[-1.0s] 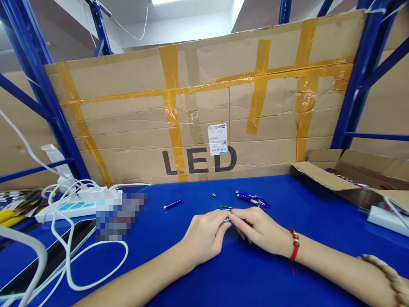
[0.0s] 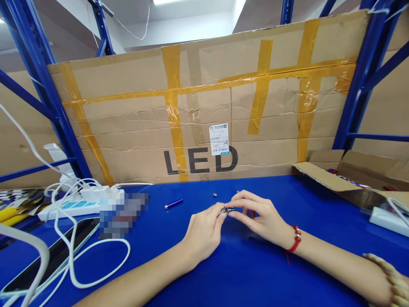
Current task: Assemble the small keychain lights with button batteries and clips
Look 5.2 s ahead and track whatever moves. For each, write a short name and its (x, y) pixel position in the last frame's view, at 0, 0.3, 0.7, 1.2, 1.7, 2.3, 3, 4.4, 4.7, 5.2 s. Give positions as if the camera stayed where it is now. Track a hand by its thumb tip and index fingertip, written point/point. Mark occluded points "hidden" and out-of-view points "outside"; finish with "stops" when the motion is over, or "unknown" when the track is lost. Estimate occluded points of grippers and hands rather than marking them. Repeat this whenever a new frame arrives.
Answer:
green keychain light barrel: (224, 211) (225, 212) (226, 213) (227, 213) (227, 214) (227, 216) (227, 219) (220, 212) stops
small silver light cap: (227, 210) (229, 212) (230, 212) (230, 212) (231, 213) (231, 216) (231, 219) hidden hidden (239, 243)
left hand: (223, 213)/(231, 213) (225, 213)/(233, 214) (227, 215)/(235, 217) (226, 214)/(233, 218) (226, 215)/(234, 216) (226, 218)/(232, 222) (229, 222)/(234, 224) (224, 212)/(226, 212) stops
right hand: (232, 213)/(226, 208) (237, 210)/(227, 208) (240, 210)/(229, 211) (240, 209)/(231, 212) (240, 209)/(232, 213) (237, 214)/(234, 215) (235, 215)/(236, 217) outside/(254, 305) outside (239, 264)/(234, 256)

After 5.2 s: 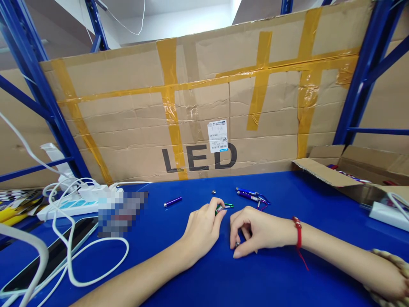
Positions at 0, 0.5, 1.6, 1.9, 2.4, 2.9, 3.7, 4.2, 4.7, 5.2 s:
green keychain light barrel: (219, 209) (219, 210) (219, 210) (218, 208) (218, 208) (217, 209) (222, 208) (223, 208) (225, 215) (222, 215)
small silver light cap: (238, 240) (232, 227) (228, 221) (229, 216) (225, 207) (225, 208) (227, 206) (228, 207) (229, 215) (228, 214)
left hand: (222, 209)/(224, 210) (223, 210)/(225, 211) (223, 209)/(224, 210) (221, 208)/(223, 208) (224, 209)/(222, 208) (221, 209)/(221, 207) (224, 210)/(226, 210) (223, 209)/(229, 210) (228, 216)/(235, 215) (226, 217)/(231, 214)
right hand: (237, 261)/(232, 253) (228, 240)/(226, 230) (226, 224)/(228, 220) (227, 219)/(229, 216) (227, 208)/(224, 205) (230, 208)/(226, 208) (231, 205)/(228, 206) (228, 206)/(226, 202) (229, 218)/(235, 217) (226, 217)/(234, 221)

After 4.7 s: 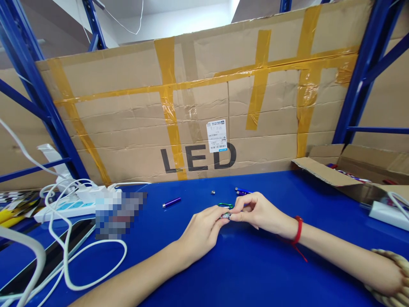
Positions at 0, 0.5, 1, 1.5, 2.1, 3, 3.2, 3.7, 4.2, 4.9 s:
left hand: (227, 217)/(235, 216) (225, 218)/(231, 215) (227, 219)/(233, 219) (228, 222)/(235, 226) (226, 220)/(236, 215) (224, 215)/(230, 218) (225, 218)/(231, 222) (225, 220)/(227, 223) (224, 220)/(223, 223) (226, 217)/(230, 214)
right hand: (228, 219)/(235, 218) (225, 218)/(234, 222) (230, 222)/(236, 221) (228, 226)/(235, 235) (224, 221)/(235, 237) (231, 216)/(233, 214) (233, 218)/(233, 218) (231, 220)/(233, 220) (226, 219)/(233, 221) (227, 212)/(234, 217)

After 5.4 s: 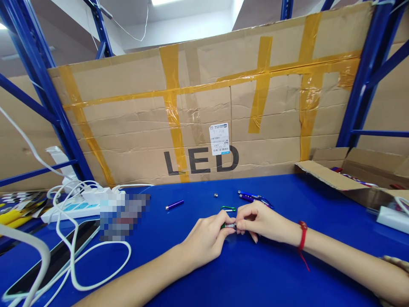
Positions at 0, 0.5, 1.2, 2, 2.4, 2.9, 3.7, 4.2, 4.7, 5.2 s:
green keychain light barrel: (228, 225) (229, 225) (227, 222) (223, 222) hidden hidden (225, 217) (224, 218) (225, 215) (224, 213)
small silver light cap: (235, 225) (234, 225) (229, 222) (225, 222) (225, 223) (225, 223) (227, 216) (227, 215) (231, 201) (231, 199)
left hand: (231, 227)/(234, 230) (230, 226)/(232, 233) (221, 224)/(236, 220) (222, 222)/(233, 205) (222, 224)/(232, 206) (221, 224)/(234, 210) (224, 222)/(232, 205) (227, 220)/(231, 204) (227, 218)/(229, 199) (225, 214)/(231, 213)
right hand: (232, 224)/(240, 233) (230, 225)/(246, 241) (224, 231)/(231, 247) (225, 223)/(225, 220) (225, 225)/(224, 223) (227, 226)/(225, 225) (229, 219)/(227, 217) (229, 215)/(227, 215) (231, 203)/(235, 205) (233, 199)/(235, 203)

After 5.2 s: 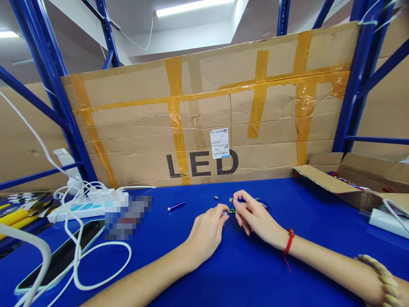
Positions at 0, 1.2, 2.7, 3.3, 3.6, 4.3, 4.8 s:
small silver light cap: (231, 200) (228, 211) (229, 214) (227, 212) (229, 210) (230, 216) (232, 219)
right hand: (232, 200)/(234, 204) (228, 210)/(231, 214) (227, 216)/(233, 217) (227, 212)/(229, 213) (228, 212)/(228, 210) (230, 213)/(233, 216) (229, 221)/(235, 224)

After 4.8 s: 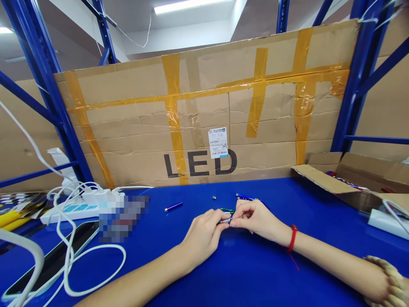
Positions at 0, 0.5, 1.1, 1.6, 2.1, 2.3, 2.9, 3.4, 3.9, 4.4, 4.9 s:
green keychain light barrel: (224, 221) (222, 215) (224, 218) (223, 222) (222, 223) (221, 224) (223, 217) (222, 215) (222, 212) (224, 214) (225, 218)
small silver light cap: (229, 221) (226, 215) (228, 218) (230, 222) (229, 222) (229, 220) (228, 216) (226, 214) (225, 212) (227, 214) (229, 218)
left hand: (226, 222)/(232, 222) (222, 216)/(226, 218) (224, 220)/(227, 224) (226, 222)/(227, 226) (226, 224)/(225, 228) (226, 224)/(224, 228) (227, 220)/(230, 219) (224, 218)/(227, 217) (220, 215)/(225, 216) (222, 218)/(227, 221) (225, 221)/(228, 224)
right hand: (227, 222)/(233, 226) (225, 217)/(229, 217) (228, 218)/(231, 219) (228, 221)/(233, 223) (228, 222)/(233, 223) (225, 219)/(235, 235) (228, 211)/(232, 229) (226, 214)/(231, 226) (227, 212)/(224, 209) (227, 215)/(228, 214) (228, 219)/(232, 219)

